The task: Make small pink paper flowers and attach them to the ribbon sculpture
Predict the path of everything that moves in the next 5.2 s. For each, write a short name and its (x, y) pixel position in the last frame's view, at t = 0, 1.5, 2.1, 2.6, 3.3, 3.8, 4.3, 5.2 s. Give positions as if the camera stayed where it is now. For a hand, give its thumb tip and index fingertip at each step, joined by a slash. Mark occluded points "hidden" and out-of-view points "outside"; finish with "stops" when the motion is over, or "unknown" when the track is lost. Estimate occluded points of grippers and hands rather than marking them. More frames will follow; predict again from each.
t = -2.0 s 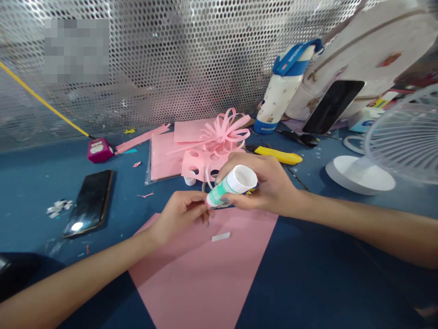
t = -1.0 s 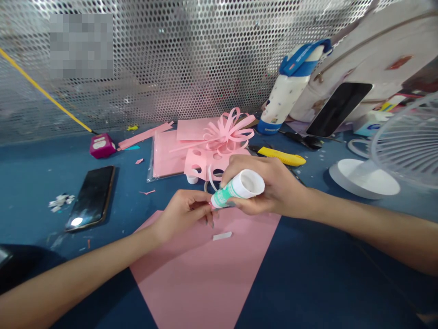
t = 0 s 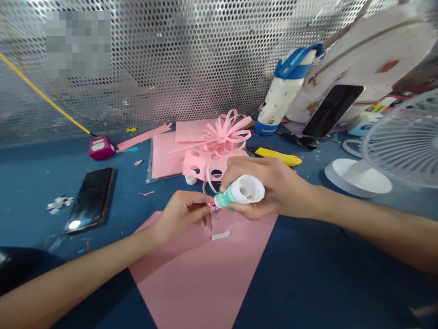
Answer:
white and green glue tube: (240, 192) (236, 191) (269, 170) (239, 183) (239, 206) (234, 197) (257, 162) (246, 180)
small pink paper flower: (212, 207) (214, 206) (214, 201) (215, 204) (219, 215) (220, 215) (217, 204) (215, 204)
left hand: (217, 207)/(218, 217) (223, 205)/(219, 213) (220, 206)/(221, 206) (222, 207)/(223, 211) (226, 217)/(223, 231) (226, 218)/(225, 220) (223, 206)/(222, 214) (226, 205)/(223, 212)
right hand: (228, 202)/(231, 198) (224, 196)/(229, 190) (248, 175)/(249, 175) (225, 192)/(227, 185) (220, 207)/(226, 206) (220, 205)/(222, 203) (249, 171)/(253, 164) (238, 198)/(248, 180)

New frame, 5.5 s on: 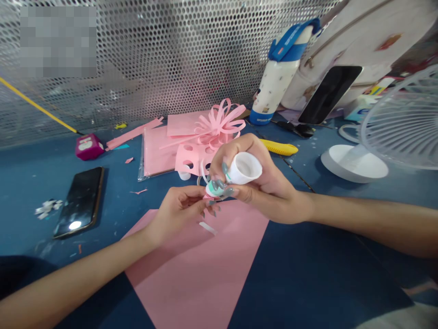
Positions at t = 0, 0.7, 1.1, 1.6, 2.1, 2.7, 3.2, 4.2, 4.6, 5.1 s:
white and green glue tube: (235, 174) (236, 186) (235, 192) (260, 165) hidden (275, 150) (253, 178) (262, 158) (271, 160) (268, 198)
small pink paper flower: (208, 198) (209, 201) (209, 203) (215, 207) (214, 208) (214, 205) (214, 205) (218, 211) (218, 210) (215, 217)
left hand: (217, 199)/(218, 205) (217, 208)/(216, 215) (218, 207)/(217, 218) (224, 210)/(222, 212) (221, 212)/(221, 213) (219, 210)/(214, 206) (225, 211)/(225, 214) (222, 216)/(230, 218) (222, 214)/(230, 221) (225, 216)/(229, 230)
right hand: (226, 194)/(237, 174) (220, 208)/(224, 192) (221, 212)/(224, 197) (239, 194)/(254, 174) (266, 175)/(288, 148) (251, 176)/(265, 144) (238, 207)/(244, 180) (239, 183)/(254, 159) (251, 187)/(268, 158) (249, 230)/(268, 211)

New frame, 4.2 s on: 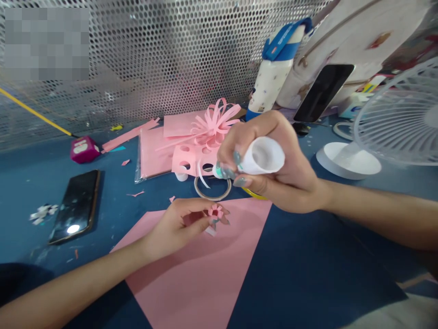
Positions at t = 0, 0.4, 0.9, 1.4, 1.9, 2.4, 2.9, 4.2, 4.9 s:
white and green glue tube: (255, 159) (263, 161) (260, 199) (249, 219) (278, 164) (269, 162) (243, 189) (242, 159) (269, 160)
small pink paper flower: (216, 212) (215, 211) (212, 218) (215, 217) (218, 215) (209, 211) (206, 207) (201, 197) (204, 212)
left hand: (220, 216)/(228, 219) (219, 215)/(227, 221) (222, 217)/(226, 230) (220, 213)/(221, 227) (225, 218)/(230, 219) (216, 215)/(210, 212) (215, 212)/(204, 209) (209, 199)/(212, 204) (212, 212)/(200, 225)
right hand: (233, 185)/(247, 160) (244, 188)/(260, 159) (244, 232)/(260, 213) (231, 232)/(241, 230) (258, 192)/(259, 171) (257, 191)/(257, 164) (228, 217)/(232, 193) (237, 164)/(229, 157) (211, 226)/(200, 215)

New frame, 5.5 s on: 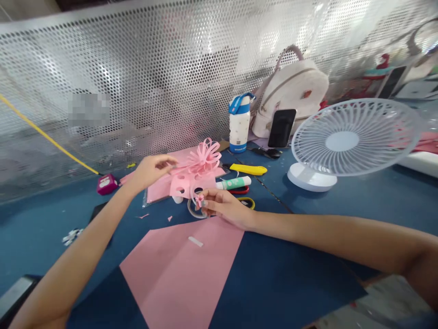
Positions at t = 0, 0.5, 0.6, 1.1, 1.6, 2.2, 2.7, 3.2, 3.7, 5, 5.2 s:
small pink paper flower: (199, 199) (198, 205) (198, 204) (200, 195) (204, 187) (204, 189) (204, 189) (203, 188) (205, 176) (210, 160) (208, 154)
pink looped ribbon sculpture with stem: (204, 156) (203, 157) (205, 150) (152, 106) (159, 117) (166, 119) (165, 116) (173, 119) hidden (182, 150) (188, 151)
left hand: (174, 169)/(179, 167) (181, 170)/(184, 171) (179, 166)/(181, 166) (176, 143)/(175, 141) (185, 146)/(184, 146) (190, 149)/(188, 149) (190, 149)/(187, 149) (194, 156)/(192, 155) unknown
right hand: (201, 204)/(201, 203) (200, 209)/(199, 206) (199, 209)/(199, 206) (201, 199)/(202, 196) (202, 192)/(207, 190) (204, 190)/(208, 190) (204, 190)/(207, 190) (204, 189)/(202, 190) (206, 180)/(202, 182) (210, 164)/(205, 162) (209, 159)/(204, 157)

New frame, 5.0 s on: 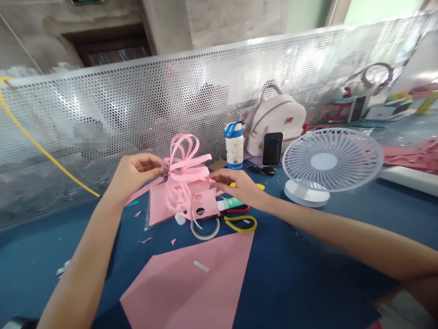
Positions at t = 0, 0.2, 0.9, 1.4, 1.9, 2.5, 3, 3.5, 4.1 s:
small pink paper flower: (211, 181) (210, 176) (199, 170) (198, 173) (199, 172) (196, 172) (194, 172) hidden hidden
left hand: (167, 171)/(165, 167) (175, 172)/(172, 169) (184, 173)/(178, 170) (190, 177)/(186, 173) (194, 179)/(187, 175) (194, 180)/(187, 175) (193, 177)/(187, 173) (196, 180)/(189, 175) (195, 181)/(190, 175)
right hand: (212, 185)/(207, 182) (211, 180)/(206, 178) (197, 172)/(200, 171) (193, 174)/(195, 172) (195, 174)/(195, 174) (197, 173)/(197, 176) (201, 172)/(198, 172) (200, 174)/(196, 173) (197, 176)/(195, 177)

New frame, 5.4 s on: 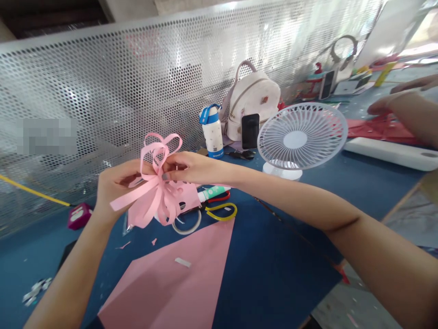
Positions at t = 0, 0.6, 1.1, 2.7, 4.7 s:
left hand: (159, 181)/(158, 175) (157, 179)/(155, 173) (158, 175)/(156, 166) (159, 176)/(158, 167) unknown
right hand: (164, 176)/(171, 180) (167, 170)/(161, 171) (164, 174)/(163, 166) (166, 172)/(170, 172) (171, 168)/(167, 166)

